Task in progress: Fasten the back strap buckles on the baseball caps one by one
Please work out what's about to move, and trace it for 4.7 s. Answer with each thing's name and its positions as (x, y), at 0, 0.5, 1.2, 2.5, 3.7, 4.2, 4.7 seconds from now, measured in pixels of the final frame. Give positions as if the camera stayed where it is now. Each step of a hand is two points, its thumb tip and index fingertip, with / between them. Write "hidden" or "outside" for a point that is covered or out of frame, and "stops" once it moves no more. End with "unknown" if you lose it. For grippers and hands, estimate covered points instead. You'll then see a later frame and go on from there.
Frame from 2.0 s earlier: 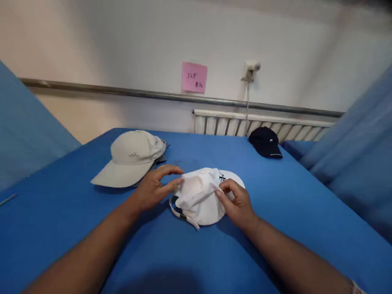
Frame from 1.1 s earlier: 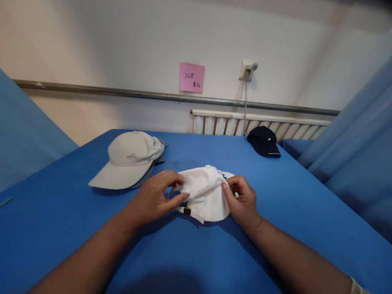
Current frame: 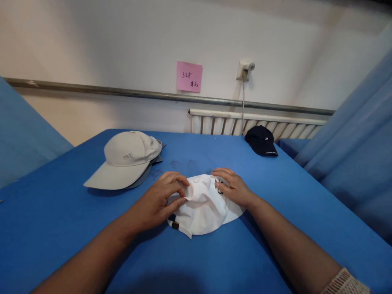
white baseball cap with black CK logo: (203, 204) (208, 202) (208, 213) (208, 222) (205, 220) (207, 215) (212, 214)
left hand: (185, 199)/(184, 203) (167, 168)/(166, 167) (194, 190)/(190, 194) (199, 186)/(202, 188) (189, 187)/(189, 188) (186, 182)/(187, 183) (183, 178)/(181, 181)
right hand: (217, 184)/(210, 176) (221, 184)/(225, 190) (206, 193)/(210, 183) (208, 193)/(207, 193) (215, 195)/(214, 197) (221, 182)/(217, 174) (227, 176)/(226, 179)

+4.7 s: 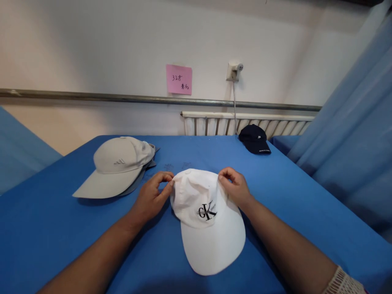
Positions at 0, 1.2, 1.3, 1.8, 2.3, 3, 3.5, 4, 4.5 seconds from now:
white baseball cap with black CK logo: (206, 217) (201, 213) (201, 213) (202, 213) (201, 212) (204, 205) (203, 204) (207, 200) (278, 156)
left hand: (175, 183)/(174, 185) (180, 189)/(179, 193) (183, 190)/(180, 190) (181, 189)/(181, 192) (177, 185)/(177, 189) (181, 200)/(169, 211) (188, 208)/(176, 220) (190, 214)/(179, 222) (189, 212)/(179, 220)
right hand: (220, 178)/(219, 180) (217, 177)/(217, 181) (217, 178)/(217, 181) (218, 177)/(217, 181) (219, 177)/(219, 180) (233, 188)/(234, 186) (243, 227)/(241, 221) (229, 221)/(225, 218) (296, 177)/(299, 178)

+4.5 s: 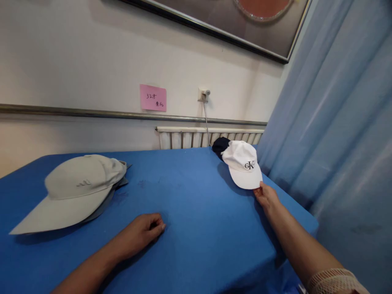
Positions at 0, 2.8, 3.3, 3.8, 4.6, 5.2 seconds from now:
white baseball cap with black CK logo: (243, 164) (256, 176) stops
beige baseball cap: (73, 190) (73, 190) (73, 190) (73, 190) (80, 184) (134, 193)
left hand: (169, 225)/(158, 236) (167, 223)/(158, 235) (167, 223)/(158, 235) (167, 222)/(161, 233) (96, 203)/(63, 192) unknown
right hand: (257, 180)/(259, 180) (274, 190)/(276, 186) (270, 186)/(270, 183) (249, 183)/(248, 177) (182, 214)/(178, 210) (179, 219)/(175, 212)

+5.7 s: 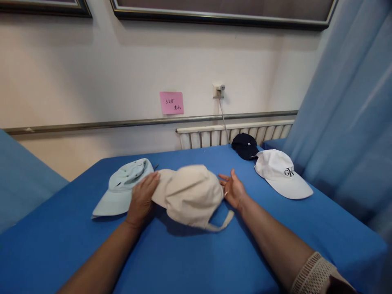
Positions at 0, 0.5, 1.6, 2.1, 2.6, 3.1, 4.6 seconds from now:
beige baseball cap: (190, 195) (194, 188) (190, 186) (192, 185) (189, 187) (188, 188) (184, 189)
left hand: (156, 189)/(158, 175) (173, 170)/(176, 164) (193, 220)/(198, 217) (198, 223)/(202, 225) (192, 214)/(196, 213) (193, 215)/(197, 213) (195, 214)/(198, 218)
right hand: (228, 171)/(217, 176) (215, 186)/(215, 179) (211, 203)/(214, 201) (213, 202)/(215, 203) (212, 212)/(207, 210) (213, 213)/(207, 212) (206, 214)/(201, 209)

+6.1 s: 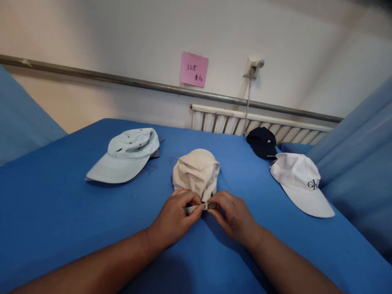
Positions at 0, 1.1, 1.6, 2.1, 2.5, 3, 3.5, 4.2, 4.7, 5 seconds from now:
left hand: (201, 206)/(200, 210) (202, 206)/(201, 209) (200, 205)/(200, 206) (204, 207)/(203, 207) (204, 206)/(204, 208) (200, 200)/(198, 201) (189, 185)/(188, 188) (199, 203)/(202, 200) (201, 205)/(202, 209) (201, 205)/(203, 208)
right hand: (211, 210)/(208, 206) (212, 210)/(210, 203) (214, 208)/(212, 201) (212, 209)/(209, 202) (212, 210)/(209, 202) (208, 215)/(205, 211) (207, 219)/(202, 216) (213, 206)/(211, 198) (211, 208)/(208, 201) (210, 208)/(207, 202)

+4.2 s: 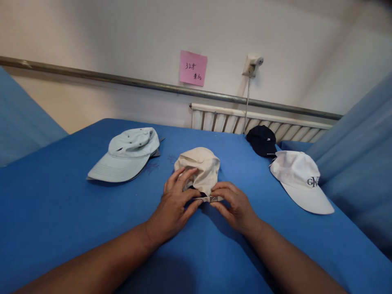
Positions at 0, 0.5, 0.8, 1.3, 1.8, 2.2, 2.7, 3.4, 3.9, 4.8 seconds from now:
left hand: (198, 201)/(201, 198) (200, 202)/(202, 206) (200, 202)/(202, 206) (200, 200)/(202, 203) (201, 200)/(202, 202) (210, 205)/(210, 199) (206, 202)/(206, 202) (196, 197)/(196, 197) (194, 199)/(194, 198) (201, 198)/(201, 198)
right hand: (213, 204)/(210, 196) (210, 205)/(208, 199) (209, 205)/(206, 199) (215, 200)/(213, 189) (215, 199)/(212, 194) (210, 199)/(213, 194) (212, 194)/(218, 193) (203, 197)/(202, 191) (194, 202)/(198, 196) (203, 192)/(204, 203)

